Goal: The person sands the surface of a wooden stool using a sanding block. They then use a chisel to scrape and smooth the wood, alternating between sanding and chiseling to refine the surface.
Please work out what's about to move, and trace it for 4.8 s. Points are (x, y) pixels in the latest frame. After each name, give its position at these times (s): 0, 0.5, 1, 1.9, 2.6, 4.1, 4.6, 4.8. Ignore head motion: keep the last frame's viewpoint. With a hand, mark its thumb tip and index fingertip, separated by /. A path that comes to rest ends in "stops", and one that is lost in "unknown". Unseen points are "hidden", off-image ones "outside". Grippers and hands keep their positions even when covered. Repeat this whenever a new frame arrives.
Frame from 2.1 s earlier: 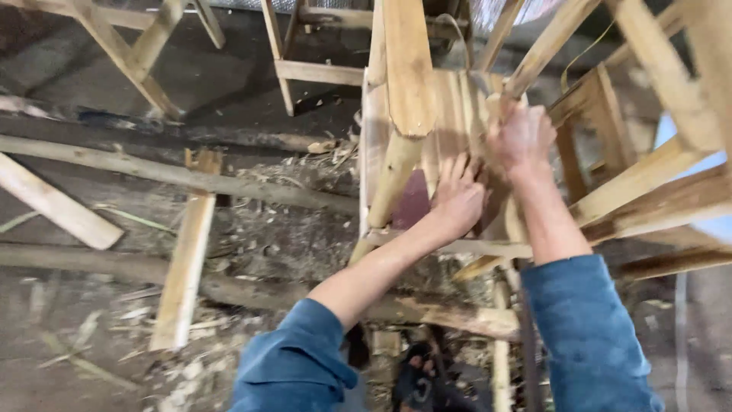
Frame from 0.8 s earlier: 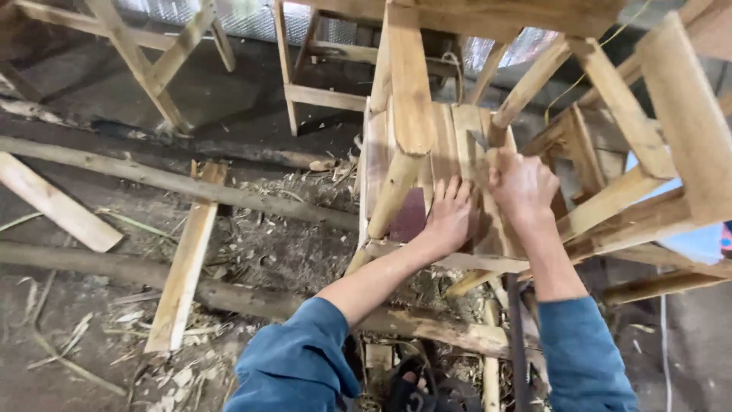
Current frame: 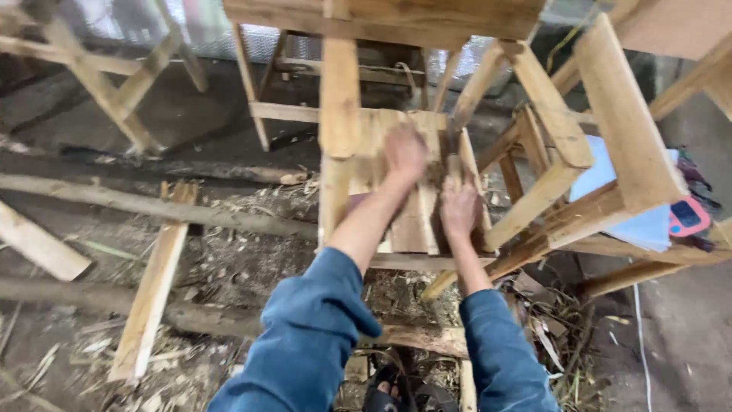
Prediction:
wooden-handled chisel: (454, 164) (444, 155) (443, 156) (447, 149) (455, 151) (442, 214) (428, 204) (430, 193)
left hand: (417, 142)/(414, 142) (405, 104)/(404, 99) (406, 96)/(409, 96) (409, 83)/(391, 68) (432, 205)/(434, 181) (428, 220)/(424, 218) (419, 219)/(419, 219) (414, 216)/(419, 216)
right hand: (445, 178)/(459, 166) (443, 177)/(453, 161) (442, 179)/(454, 160) (435, 167)/(446, 155) (449, 165)/(462, 155) (439, 228)/(447, 221) (444, 217)/(444, 219) (440, 215)/(439, 206)

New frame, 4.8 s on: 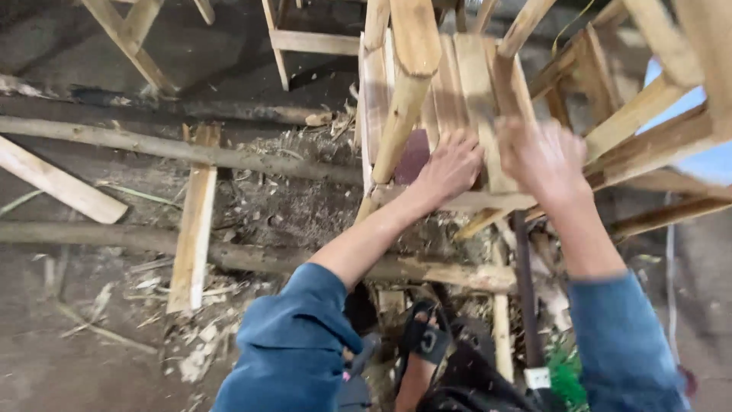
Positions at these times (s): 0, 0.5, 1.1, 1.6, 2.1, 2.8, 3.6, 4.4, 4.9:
wooden-handled chisel: (503, 126) (504, 137) (512, 117) (520, 138) (531, 156) (545, 171) (535, 163) (535, 137) (513, 146)
left hand: (467, 157)/(471, 157) (473, 161)/(472, 158) (476, 161)/(473, 159) (473, 161)/(468, 158) (472, 159)/(469, 155) (475, 156)/(470, 156) (489, 160)/(475, 154) (471, 209)/(499, 168) (499, 184)/(490, 160)
right hand: (514, 148)/(510, 140) (519, 155)/(519, 154) (512, 148)/(519, 142) (521, 157)/(532, 169) (530, 162)/(536, 168) (554, 173)/(556, 184) (518, 185)/(525, 170) (523, 150)/(537, 130) (501, 95)/(513, 89)

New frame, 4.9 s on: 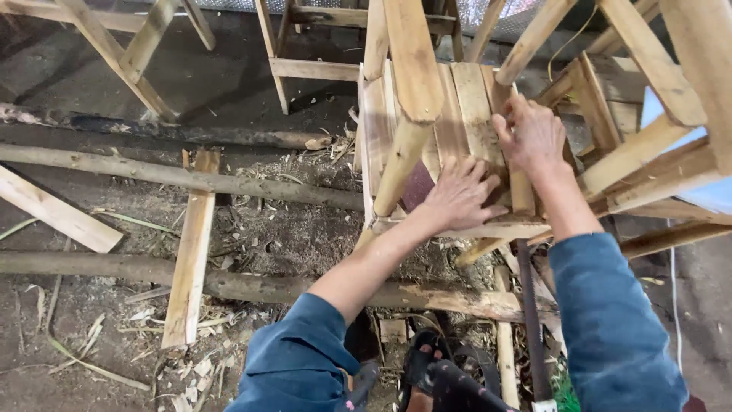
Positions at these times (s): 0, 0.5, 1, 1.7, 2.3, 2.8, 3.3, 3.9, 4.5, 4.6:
left hand: (497, 209)/(488, 185) (503, 205)/(492, 181) (495, 201)/(487, 168) outside/(635, 387) unknown
right hand: (497, 122)/(509, 116) (480, 114)/(484, 123) (557, 63)/(539, 54) (494, 133)/(486, 129) (604, 125)/(596, 120) (477, 104)/(465, 106) (480, 118)/(474, 114) (483, 112)/(494, 101) (487, 120)/(487, 111) (483, 121)/(482, 113)

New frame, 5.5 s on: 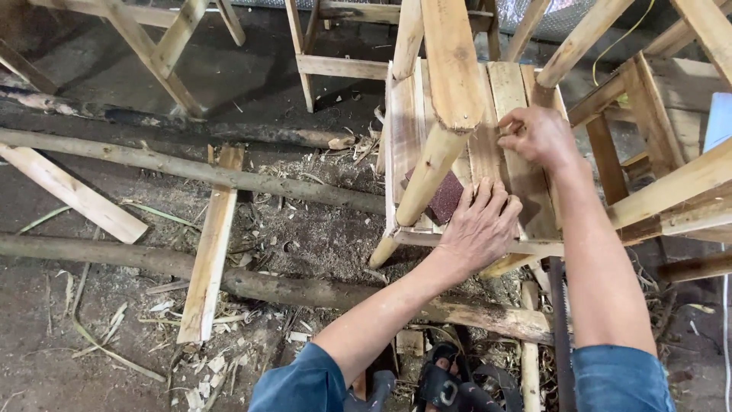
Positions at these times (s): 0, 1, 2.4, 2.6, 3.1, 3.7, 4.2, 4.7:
wooden-handled chisel: (555, 197) (555, 197) (595, 244) (579, 271) (565, 243) (546, 249) (541, 234) (531, 227)
left hand: (509, 216)/(509, 198) (509, 215)/(502, 196) (506, 266)/(523, 230) (499, 270)/(515, 228) (502, 268)/(509, 231) (496, 273)/(509, 235) (500, 271)/(516, 232) (492, 267)/(508, 231)
right hand: (505, 143)/(505, 127) (530, 160)/(538, 135) (601, 261)/(610, 234) (586, 282)/(595, 259) (563, 238)/(570, 258) (552, 245)/(561, 254) (551, 235)/(556, 247) (543, 227)/(545, 233)

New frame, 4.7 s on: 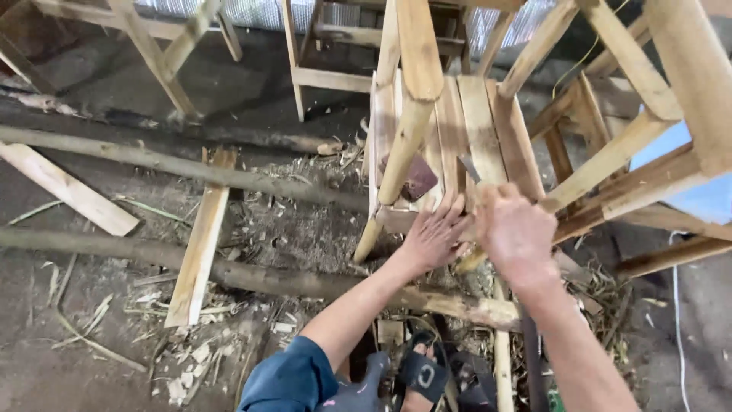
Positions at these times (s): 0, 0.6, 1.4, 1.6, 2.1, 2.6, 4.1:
wooden-handled chisel: (485, 192) (492, 211) (495, 195) (483, 202) (489, 198) (481, 188) (512, 148)
right hand: (495, 195)/(498, 202) (491, 228)/(499, 231) (491, 203)/(498, 205) (491, 207)/(492, 207) (492, 200)/(500, 205) (486, 192)/(489, 189) (505, 165)/(504, 150)

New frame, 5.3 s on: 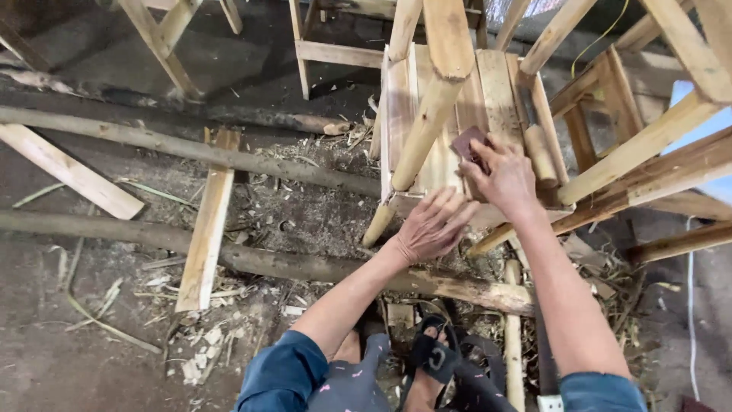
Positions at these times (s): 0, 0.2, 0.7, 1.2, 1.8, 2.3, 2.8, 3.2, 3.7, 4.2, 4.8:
maroon sanding block: (471, 147) (476, 147) (471, 147) (476, 172) (470, 160) (476, 149) (476, 147) (478, 151) (483, 144) (492, 145) (487, 178)
left hand: (462, 226)/(477, 203) (443, 217)/(461, 196) stops
right hand: (463, 166)/(472, 144) (473, 160)/(478, 139) (468, 162)/(474, 148) (469, 178)/(475, 165) (474, 167)/(479, 158) (474, 158)/(482, 146) (471, 156)/(478, 143) (473, 161)/(481, 152) (473, 158)/(481, 149) (474, 159)/(484, 146) (478, 184)/(485, 171)

